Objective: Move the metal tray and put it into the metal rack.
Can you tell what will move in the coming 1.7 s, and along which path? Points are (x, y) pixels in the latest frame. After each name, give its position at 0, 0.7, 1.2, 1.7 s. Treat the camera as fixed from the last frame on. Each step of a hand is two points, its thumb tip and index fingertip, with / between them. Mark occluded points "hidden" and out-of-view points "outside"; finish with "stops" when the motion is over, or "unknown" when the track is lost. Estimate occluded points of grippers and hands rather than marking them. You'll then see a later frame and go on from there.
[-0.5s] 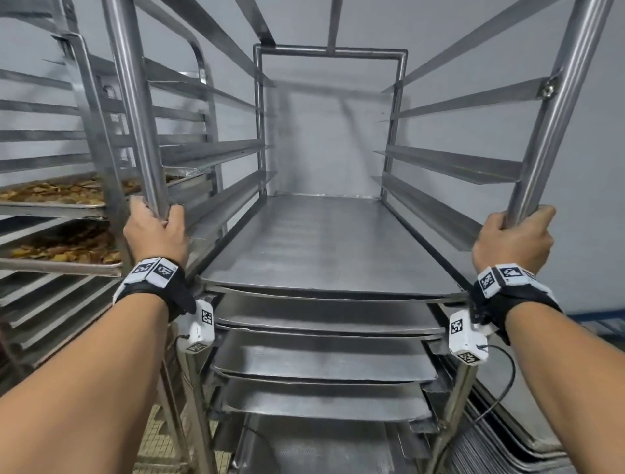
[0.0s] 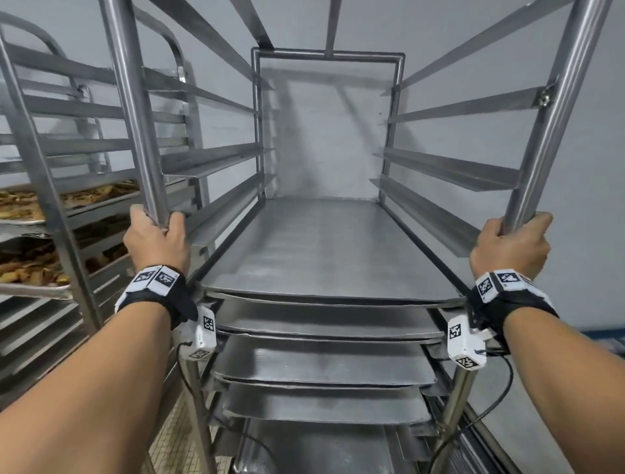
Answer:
steel rolling rack with empty trays: (324, 258) (354, 237) (355, 233) (353, 232)
left hand: (171, 212)/(160, 219) (228, 200)/(216, 207) (235, 198)/(226, 205) (243, 196)/(198, 192)
right hand: (511, 223)/(526, 224) (494, 202)/(504, 203) (487, 198)/(497, 199) (468, 207)/(498, 202)

